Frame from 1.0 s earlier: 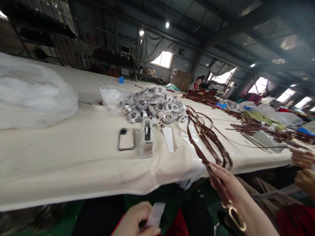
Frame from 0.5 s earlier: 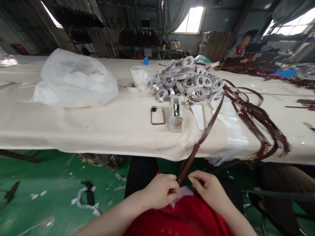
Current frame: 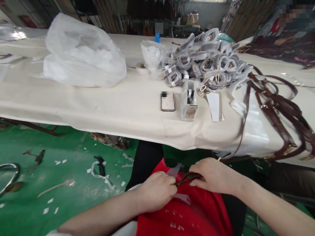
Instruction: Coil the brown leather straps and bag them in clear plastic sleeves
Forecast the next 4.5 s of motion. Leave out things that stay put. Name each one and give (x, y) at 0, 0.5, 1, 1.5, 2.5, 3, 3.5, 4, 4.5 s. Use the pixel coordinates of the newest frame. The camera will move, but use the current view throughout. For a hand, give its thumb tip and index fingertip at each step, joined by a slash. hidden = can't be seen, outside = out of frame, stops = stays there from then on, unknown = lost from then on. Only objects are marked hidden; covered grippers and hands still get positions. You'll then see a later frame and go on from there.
brown leather strap with gold clasps: (221, 161) (224, 164) (223, 169) (222, 168) (221, 171) (229, 174) (226, 170) (206, 160) (252, 175)
clear plastic sleeve: (181, 195) (184, 198) (186, 199) (187, 201) (185, 203) (188, 201) (186, 194) (198, 186) (195, 177)
left hand: (173, 194)/(171, 195) (178, 194)/(174, 195) (178, 198)/(176, 199) (178, 201)/(176, 201) (179, 203)/(177, 204) (180, 204)/(176, 204) (184, 201)/(178, 203) (201, 201)/(192, 198) (193, 182)/(187, 182)
right hand: (193, 183)/(196, 180) (192, 181)/(188, 186) (189, 187)/(192, 193) (189, 189)/(193, 196) (189, 191)/(191, 197) (195, 190)/(196, 196) (189, 186)/(185, 184) (210, 176)/(198, 168) (226, 174)/(216, 168)

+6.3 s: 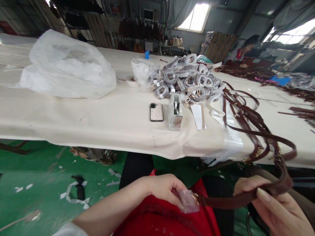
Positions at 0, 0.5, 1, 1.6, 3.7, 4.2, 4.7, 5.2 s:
brown leather strap with gold clasps: (276, 187) (241, 171) (219, 176) (211, 170) (207, 163) (210, 160) (212, 156) (256, 137)
clear plastic sleeve: (188, 201) (188, 192) (183, 188) (184, 183) (183, 181) (189, 178) (196, 175) (203, 168)
left hand: (187, 215)/(194, 205) (192, 183)/(178, 193) (188, 176)/(184, 194) (188, 174)/(180, 189) (185, 167)/(184, 185) unknown

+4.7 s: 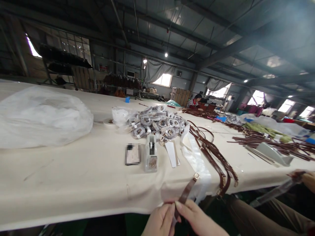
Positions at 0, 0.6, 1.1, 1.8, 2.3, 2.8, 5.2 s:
brown leather strap with gold clasps: (185, 195) (195, 172) (190, 200) (173, 213) outside (164, 234) hidden
clear plastic sleeve: (173, 226) (170, 211) (184, 214) (174, 219) outside (168, 235) hidden
left hand: (175, 207)/(181, 227) (195, 158)/(196, 174) (215, 138)/(210, 163) (178, 186)/(177, 199) (160, 222)/(157, 230) (152, 204)/(158, 225) unknown
right hand: (179, 199)/(172, 198) (198, 154)/(191, 140) unknown

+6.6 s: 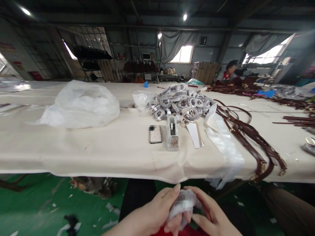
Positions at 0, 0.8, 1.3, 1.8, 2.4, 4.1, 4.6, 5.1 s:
brown leather strap with gold clasps: (182, 205) (174, 176) (189, 208) (179, 207) (182, 207) hidden (178, 235) outside
clear plastic sleeve: (182, 205) (179, 187) (189, 208) (179, 207) (182, 207) hidden (182, 235) outside
white paper strip: hidden hidden hidden hidden hidden (190, 129) (199, 181) outside
left hand: (179, 181)/(190, 224) (176, 180)/(177, 173) (193, 200)/(188, 222) (171, 179)/(184, 206) (181, 191)/(182, 190) unknown

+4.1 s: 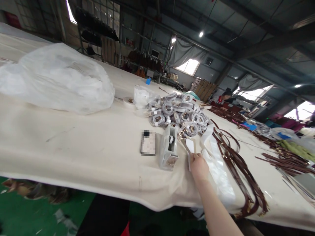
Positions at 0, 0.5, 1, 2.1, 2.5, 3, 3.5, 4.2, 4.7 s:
white paper strip: (190, 147) (195, 222) outside outside outside outside outside outside outside
right hand: (194, 154)/(191, 155) (207, 229)/(196, 234) outside outside outside outside outside outside outside

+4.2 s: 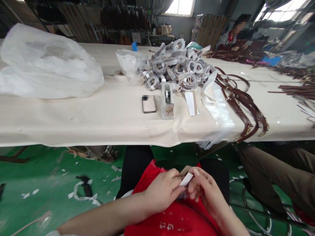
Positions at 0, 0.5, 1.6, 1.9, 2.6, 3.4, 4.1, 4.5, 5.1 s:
brown leather strap with gold clasps: (183, 194) (180, 191) (174, 175) (175, 187) (171, 185) (178, 187) (181, 190) (181, 191) (174, 189)
clear plastic sleeve: (183, 194) (180, 191) (176, 176) (179, 185) (171, 185) (179, 187) (183, 190) (182, 192) (174, 189)
white paper strip: (186, 177) (182, 167) (174, 162) (178, 163) (177, 161) (180, 166) (184, 170) (182, 178) (178, 181)
left hand: (183, 189)/(185, 188) (180, 184)/(184, 183) (173, 184)/(177, 177) (175, 188)/(181, 181) (176, 184)/(181, 176) (178, 174)/(182, 173) (179, 182)/(177, 162) (180, 188)/(179, 194) (177, 183)/(183, 182)

